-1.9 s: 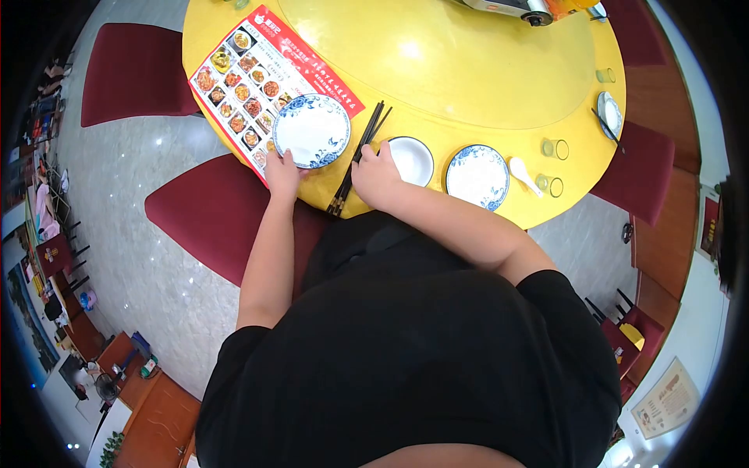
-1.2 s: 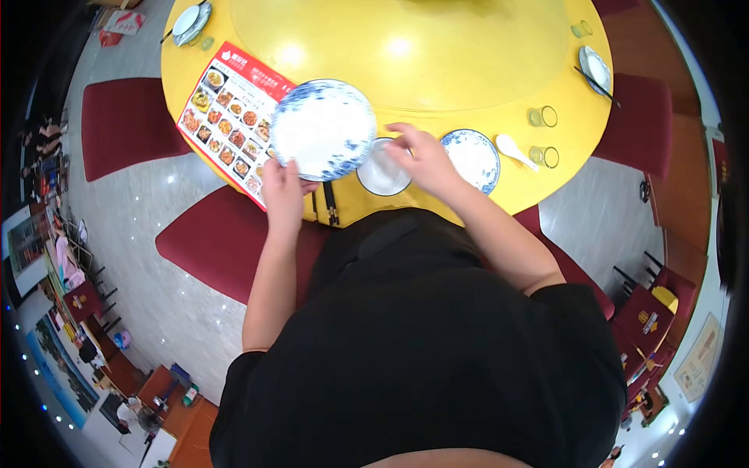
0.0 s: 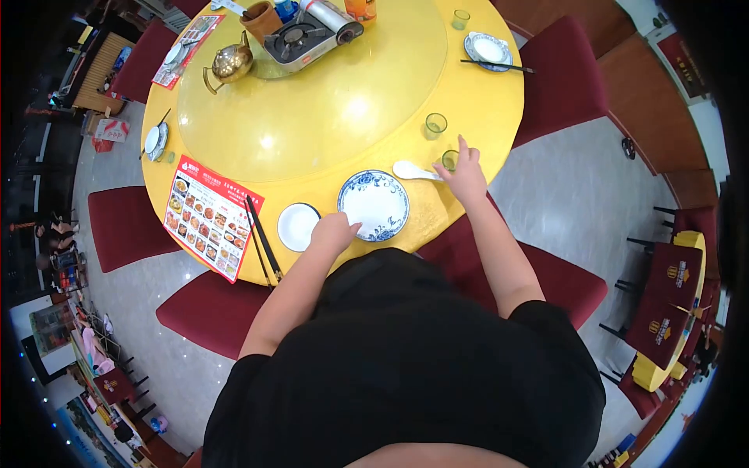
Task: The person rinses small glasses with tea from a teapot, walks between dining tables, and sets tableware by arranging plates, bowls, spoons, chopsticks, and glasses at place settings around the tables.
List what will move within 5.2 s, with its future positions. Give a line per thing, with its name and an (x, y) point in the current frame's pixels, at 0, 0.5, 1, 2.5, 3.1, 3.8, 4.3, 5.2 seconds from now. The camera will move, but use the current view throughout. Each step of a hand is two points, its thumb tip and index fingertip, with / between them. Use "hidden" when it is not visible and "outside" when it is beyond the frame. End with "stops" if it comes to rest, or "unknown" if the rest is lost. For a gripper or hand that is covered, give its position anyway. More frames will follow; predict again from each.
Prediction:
small green glass: (449, 161) hidden hidden (432, 149) stops
small teal glass: (460, 20) (460, 20) (460, 20) (460, 20) (460, 20) (460, 20) (460, 20) (482, 37)
left hand: (359, 224)/(340, 231) (342, 255)/(329, 260) (343, 257)/(333, 258) (573, 356)/(596, 336) (614, 308)/(603, 288) (621, 166)/(613, 161) (560, 64)/(550, 63) (494, 59)/(488, 61)
right hand: (436, 166)/(463, 138) (432, 151)/(443, 138) (428, 164)/(435, 151) (546, 408)/(547, 401) (594, 344)/(592, 345) (651, 98)/(649, 96) (557, 8)/outside (503, 32)/(490, 20)

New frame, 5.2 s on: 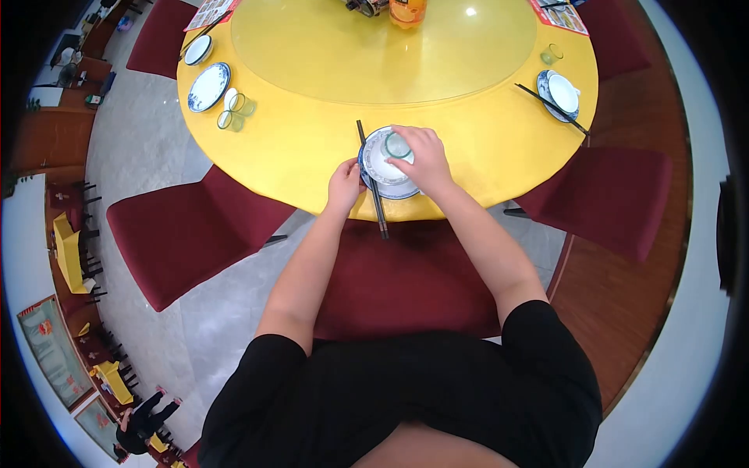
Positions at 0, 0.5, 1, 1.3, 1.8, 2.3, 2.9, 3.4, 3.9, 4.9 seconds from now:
small teal glass: (398, 145) (392, 154) (388, 158) (357, 167) (229, 269) (146, 374) (119, 354) (62, 248) (66, 168) (142, 92)
blue floral plate: (392, 171) (392, 171) (392, 171) (367, 182) (263, 266) (170, 367) (135, 349) (74, 252) (76, 174) (150, 100)
bowl with patterned rim: (385, 158) (385, 158) (388, 160) (361, 169) (245, 257) (157, 363) (127, 347) (70, 246) (74, 166) (151, 94)
white ceramic spoon: (422, 170) (422, 170) (419, 167) (398, 170) (285, 241) (169, 359) (130, 342) (73, 248) (78, 177) (146, 114)
pair of black chopsticks: (372, 179) (372, 179) (367, 184) (342, 200) (254, 290) (175, 378) (141, 359) (74, 259) (74, 174) (150, 93)
left hand: (358, 166)/(362, 161) (360, 170)/(359, 163) (355, 175)/(353, 167) (323, 197)/(322, 186) (221, 311)/(216, 291) (161, 401)/(151, 383) (129, 375)/(124, 363) (62, 267)/(61, 254) (61, 179)/(64, 165) (132, 93)/(142, 80)
right hand: (390, 161)/(395, 128) (427, 139)/(439, 124) (425, 159)/(427, 155) (402, 165)/(403, 163) (269, 253)/(273, 248) (157, 371)/(158, 368) (121, 347)/(121, 345) (66, 248)/(67, 247) (68, 180)/(70, 178) (136, 111)/(139, 111)

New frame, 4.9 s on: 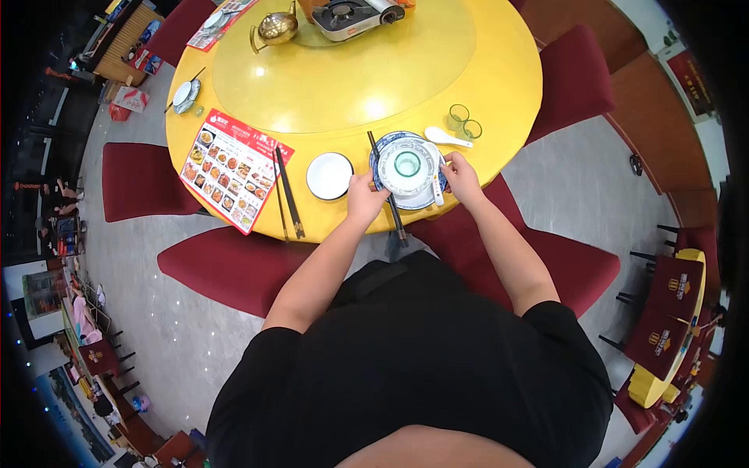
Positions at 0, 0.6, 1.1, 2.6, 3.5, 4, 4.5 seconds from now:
small teal glass: (407, 165) (404, 142) (403, 140) (397, 139) (397, 139) (398, 136) (433, 100)
blue floral plate: (408, 178) (406, 161) (407, 159) (408, 153) stops
bowl with patterned rim: (406, 167) (402, 147) (402, 145) (397, 144) (397, 144) (397, 144) (403, 143)
white ceramic spoon: (435, 174) (429, 136) (429, 136) (409, 117) stops
pair of black chopsticks: (387, 188) (389, 130) (389, 131) (375, 136) (265, 157) (286, 118) (286, 118)
left hand: (391, 190)/(380, 171) (390, 161)/(378, 147) (391, 159)/(376, 144) (400, 176)/(399, 188) (283, 202)/(276, 208) (311, 161)/(303, 157) (407, 112)/(403, 97)
right hand: (440, 167)/(441, 164) (433, 136)/(434, 132) (433, 137)/(436, 132) (407, 188)/(410, 197) (351, 182)/(356, 184) (391, 140)/(391, 113) (424, 99)/(430, 79)

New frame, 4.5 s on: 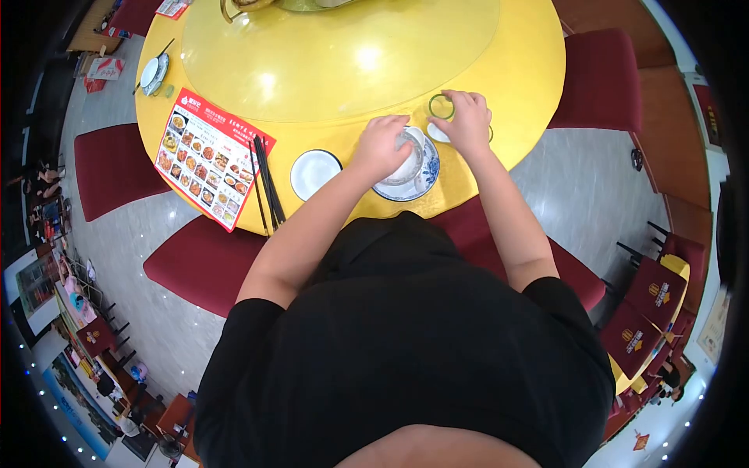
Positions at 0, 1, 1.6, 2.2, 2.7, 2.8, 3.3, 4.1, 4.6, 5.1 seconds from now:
blue floral plate: (408, 168) (408, 168) (408, 168) (408, 168) (408, 168) (408, 168) (396, 163) (391, 172) (391, 177) (391, 171)
bowl with patterned rim: (400, 160) (363, 156) (318, 173) stops
white ceramic spoon: (412, 151) (412, 151) (412, 151) (412, 151) (469, 152) (471, 151) (446, 154) (441, 153) (442, 160) (442, 160)
left hand: (410, 143)/(406, 118) (335, 168)/(326, 165) (292, 186)/(283, 184) (401, 189)/(398, 182) (398, 202)/(388, 210) (387, 186)/(386, 195) (381, 180)/(383, 184) (369, 191)/(381, 193) (367, 196)/(390, 200) (432, 276)/(431, 278)
right hand: (433, 120)/(445, 95) (387, 155)/(400, 158) (340, 165)/(355, 164) (414, 170)/(425, 168) (488, 166)/(486, 172) (489, 166)/(487, 172) (463, 170)/(463, 173) (459, 176)/(468, 172) (491, 263)/(505, 257) (537, 390)/(548, 391)

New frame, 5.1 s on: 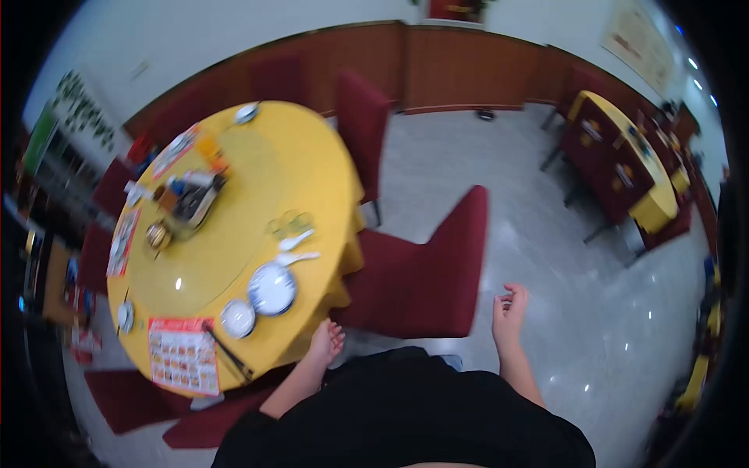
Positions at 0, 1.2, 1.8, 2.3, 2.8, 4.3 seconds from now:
left hand: (326, 319)/(334, 323) (508, 195)/(496, 176) (500, 183)/(494, 186) (476, 164)/(473, 170) (457, 136)/(456, 142) (313, 67)/(312, 70)
right hand: (498, 299)/(507, 287) (569, 245)/(568, 249) (580, 221)/(580, 226) (526, 139)/(529, 143) (476, 92)/(477, 94) (272, 59)/(271, 60)

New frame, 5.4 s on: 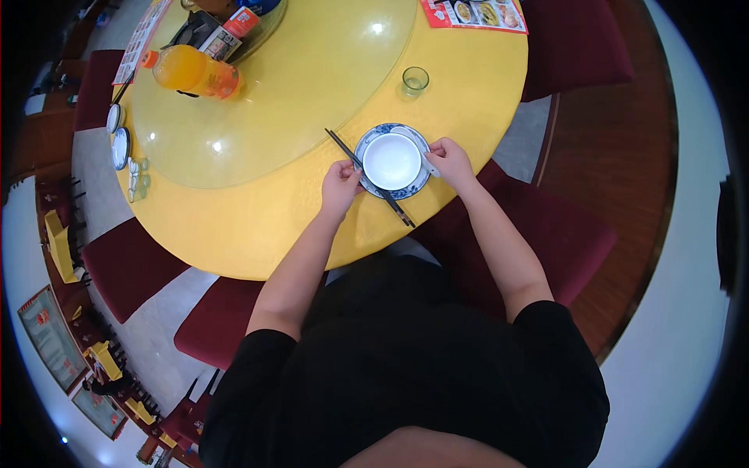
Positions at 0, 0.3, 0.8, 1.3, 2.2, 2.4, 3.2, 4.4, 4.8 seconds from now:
blue floral plate: (393, 163) (378, 169) (344, 178) (323, 226) (225, 439) (235, 457) (116, 369) (49, 228) (57, 196)
white bowl with dark rim: (392, 161) (377, 168) (344, 175) (317, 221) (219, 437) (230, 456) (113, 367) (47, 226) (56, 194)
white ceramic spoon: (428, 163) (406, 174) (359, 192) (348, 250) (225, 464) outside (109, 382) (39, 248) (43, 218)
pair of black chopsticks: (370, 178) (354, 185) (319, 193) (297, 251) (231, 444) (240, 461) (120, 376) (46, 225) (54, 187)
left hand: (360, 170)/(355, 165) (343, 179)/(340, 171) (311, 185)/(309, 174) (276, 251)/(271, 235) (222, 450)/(218, 442) (231, 465)/(227, 458) (115, 377)/(115, 372) (42, 221)/(44, 216) (51, 184)/(54, 178)
right hand: (425, 154)/(430, 151) (409, 155)/(410, 155) (375, 160)/(379, 161) (348, 201)/(354, 202) (216, 435)/(219, 435) (227, 456)/(229, 455) (109, 364)/(110, 363) (48, 238)/(49, 239) (56, 210)/(57, 211)

